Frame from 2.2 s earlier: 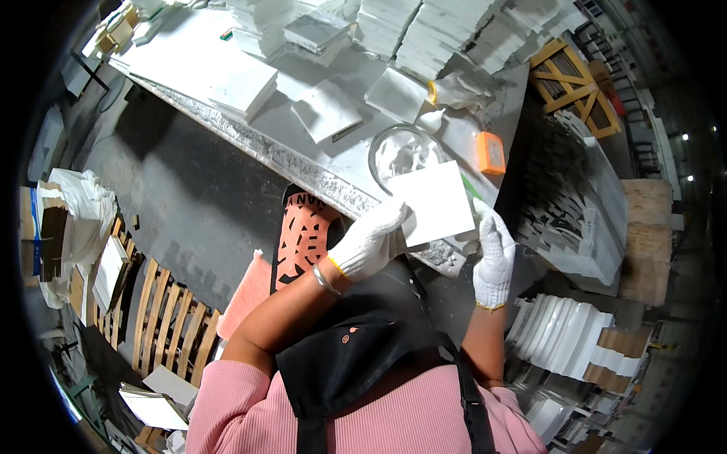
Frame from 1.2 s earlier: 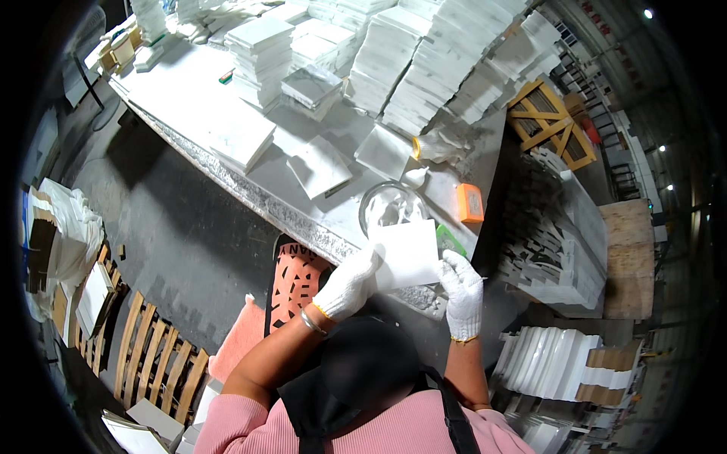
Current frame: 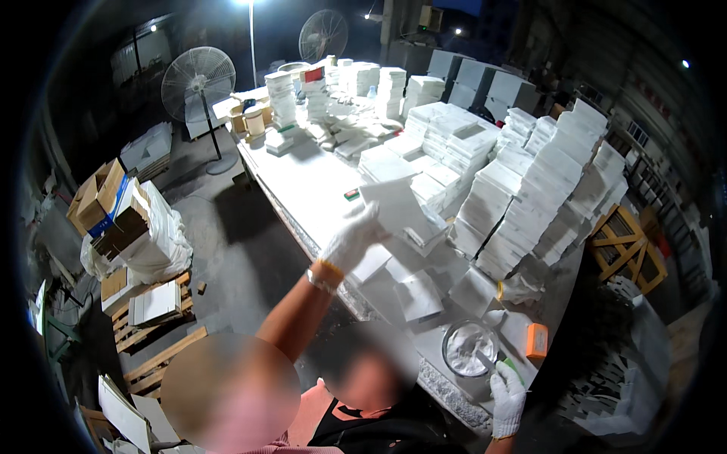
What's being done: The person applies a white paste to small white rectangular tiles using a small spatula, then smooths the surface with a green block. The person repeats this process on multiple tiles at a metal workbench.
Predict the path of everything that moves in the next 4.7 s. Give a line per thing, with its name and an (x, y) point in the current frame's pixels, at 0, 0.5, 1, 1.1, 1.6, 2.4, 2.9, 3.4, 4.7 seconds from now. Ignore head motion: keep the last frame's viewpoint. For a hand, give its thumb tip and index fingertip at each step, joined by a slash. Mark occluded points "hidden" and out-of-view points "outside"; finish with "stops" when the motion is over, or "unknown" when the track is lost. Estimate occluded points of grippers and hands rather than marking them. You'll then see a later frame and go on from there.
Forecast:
white square marble tile: (393, 205) (388, 165) stops
white square marble tile: (418, 295) (418, 295) (418, 295) (418, 296) (431, 309) (486, 410) (466, 415) (450, 397) (444, 372)
left hand: (375, 204)/(387, 201) (375, 155)/(356, 142) (419, 322)/(415, 277) (416, 326)/(413, 280) (432, 336)/(417, 278) (452, 384)/(451, 361) (457, 410)/(463, 395) (445, 391)/(451, 379) (432, 368)/(440, 357)
right hand: (496, 378)/(501, 364) (504, 381)/(507, 371) (522, 382)/(523, 372) (523, 387)/(525, 377) (502, 392)/(503, 381) (509, 410)/(499, 406) (486, 407)/(481, 400) (471, 412)/(474, 395) (488, 366)/(495, 365)

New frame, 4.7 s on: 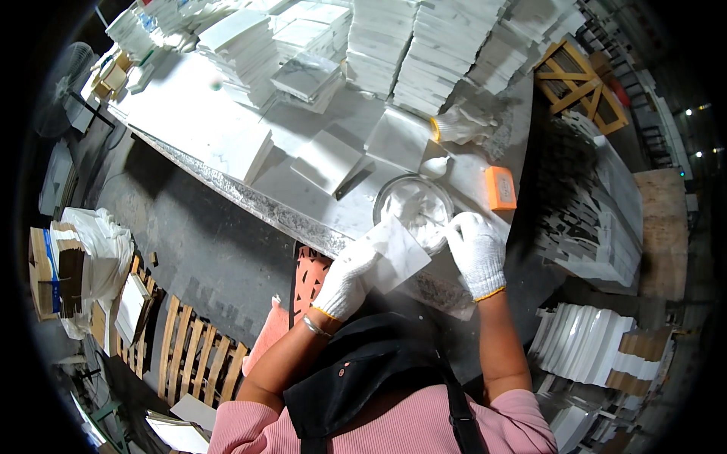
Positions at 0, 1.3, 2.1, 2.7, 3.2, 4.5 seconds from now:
small white squeeze bottle: (435, 167) (435, 167) (435, 167) (435, 167) (435, 167) (437, 243)
right hand: (446, 230)/(455, 228) (445, 242)/(445, 233) (449, 244)/(448, 234) (456, 249)/(456, 241) (453, 203)/(466, 190) (448, 260)/(450, 237)

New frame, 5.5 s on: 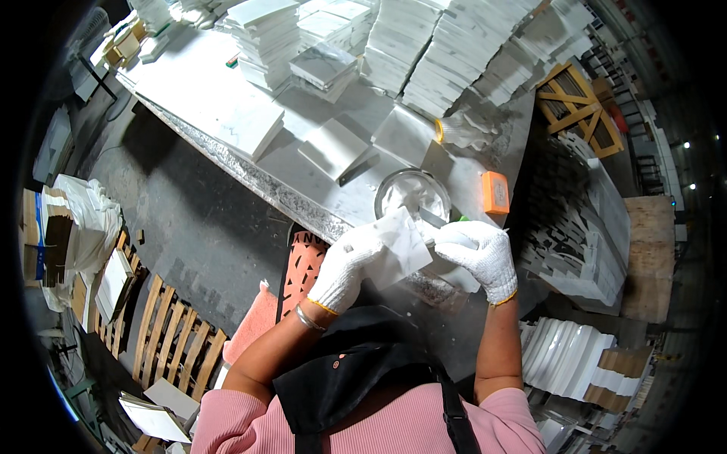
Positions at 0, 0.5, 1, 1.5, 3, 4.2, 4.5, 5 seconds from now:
small white squeeze bottle: (432, 234) (432, 233) (432, 232) (432, 230) (448, 167) stops
left hand: (379, 243)/(390, 225) (380, 242)/(391, 223) (381, 242)/(392, 223) (383, 241)/(392, 221) (377, 232)/(389, 218) (380, 229)/(389, 213) (383, 228)/(394, 210) (379, 232)/(390, 217)
right hand: (443, 249)/(443, 233) (444, 247)/(443, 232) (444, 246)/(444, 231) (442, 242)/(442, 229) (457, 202)/(462, 188) (450, 231)/(447, 221) (447, 236)/(448, 225) (453, 236)/(452, 224)

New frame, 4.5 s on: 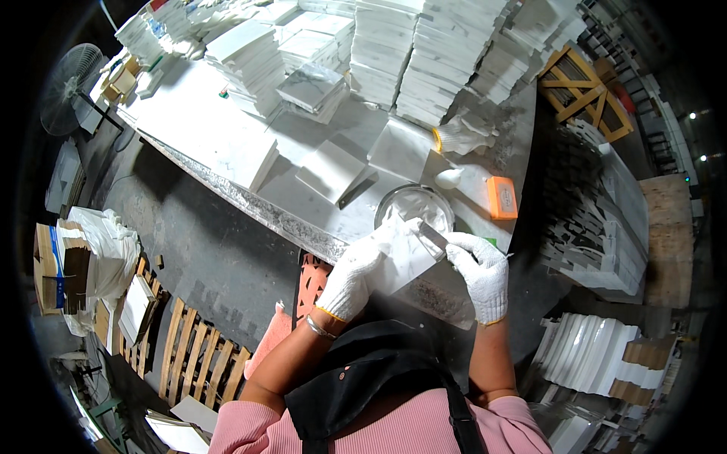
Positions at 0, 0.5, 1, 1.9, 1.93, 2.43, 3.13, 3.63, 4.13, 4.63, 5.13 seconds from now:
white square marble tile: (398, 254) (398, 254) (397, 255) (396, 258) (396, 258) (420, 275) (471, 285) (474, 285) stops
small metal spatula: (435, 236) (437, 235) (434, 248) (442, 230) (446, 231) stops
green sanding block: (487, 244) (487, 244) (487, 244) (487, 244) (487, 244) (473, 254) (511, 297) (511, 298) (503, 294) (508, 283) (509, 296)
left hand: (383, 249)/(396, 228) (381, 254)/(393, 235) (381, 251)/(393, 236) (373, 252)/(385, 234) (373, 252)/(386, 234) (399, 268)/(410, 251) (475, 281)/(472, 247) (461, 309)/(482, 266) stops
right hand: (452, 250)/(452, 239) (457, 250)/(456, 238) (458, 260)/(455, 250) (455, 232)/(459, 222) (460, 231)/(466, 220) (465, 267)/(475, 229) (516, 298)/(515, 282) (510, 297)/(517, 280) (498, 291)/(516, 276) (500, 287)/(516, 271) (510, 295)/(516, 277)

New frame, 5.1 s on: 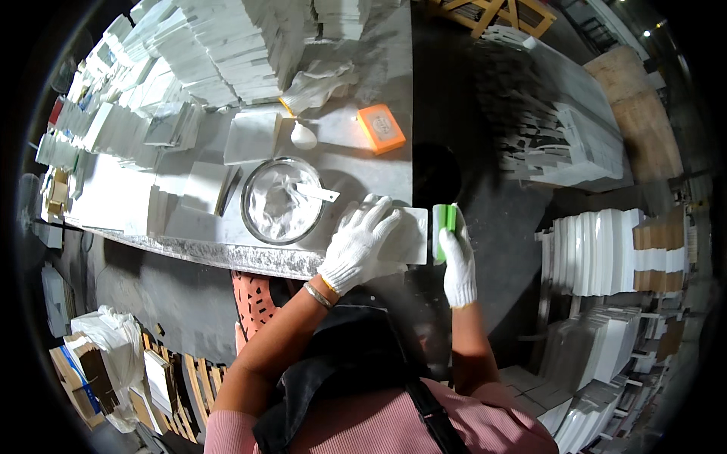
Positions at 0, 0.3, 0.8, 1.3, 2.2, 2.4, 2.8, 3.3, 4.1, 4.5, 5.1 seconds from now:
small metal spatula: (319, 193) (319, 193) (319, 193) (319, 193) (362, 174) (436, 205) (418, 201) (419, 209) (414, 207) stops
green sanding block: (445, 232) (437, 222) (435, 239) (400, 176) (354, 166) stops
right hand: (443, 230)/(450, 206) (434, 226)/(444, 202) (430, 243)/(447, 214) (402, 182)/(409, 157) (387, 182)/(390, 178) (452, 219)/(448, 203) (434, 213)/(430, 198) (436, 229)/(432, 214) (433, 221)/(429, 208) stops

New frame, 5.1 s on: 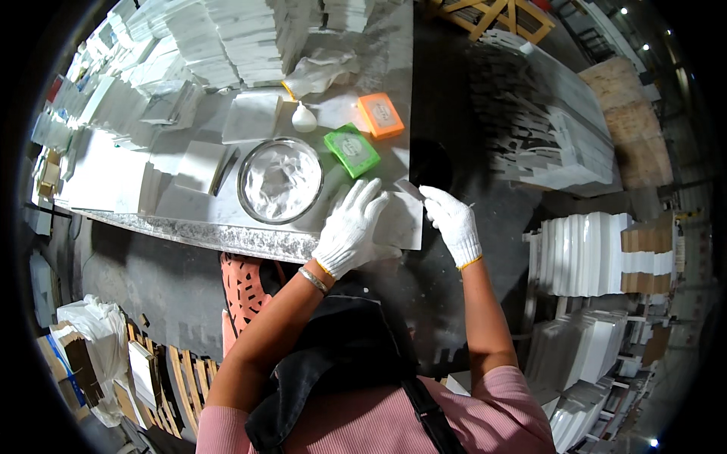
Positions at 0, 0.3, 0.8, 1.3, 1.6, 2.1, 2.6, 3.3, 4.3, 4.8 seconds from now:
white square marble tile: (394, 220) (391, 219) (387, 217) (388, 219) (385, 225) (328, 244) (312, 251) (315, 251) (282, 243) (264, 242)
small metal spatula: (410, 190) (401, 236) (437, 239) (439, 227) (395, 224) (352, 247) (282, 203) (281, 212) (329, 210) (290, 220)
left hand: (391, 249)/(384, 195) (389, 247)/(382, 194) (408, 319)/(422, 282) (390, 251)/(394, 189) (391, 253)/(393, 196) (304, 253)/(311, 239) (270, 252)/(291, 229) (271, 249)/(289, 232) (244, 253)/(251, 231) (229, 253)/(235, 242)
right hand: (428, 207)/(423, 195) (423, 246)/(414, 235) (444, 257)/(447, 234) (436, 242)/(432, 235) (406, 241)/(404, 238) (360, 268)/(360, 251) (302, 222)/(294, 198) (305, 232)/(285, 213) (341, 234)/(339, 217) (310, 232)/(305, 204)

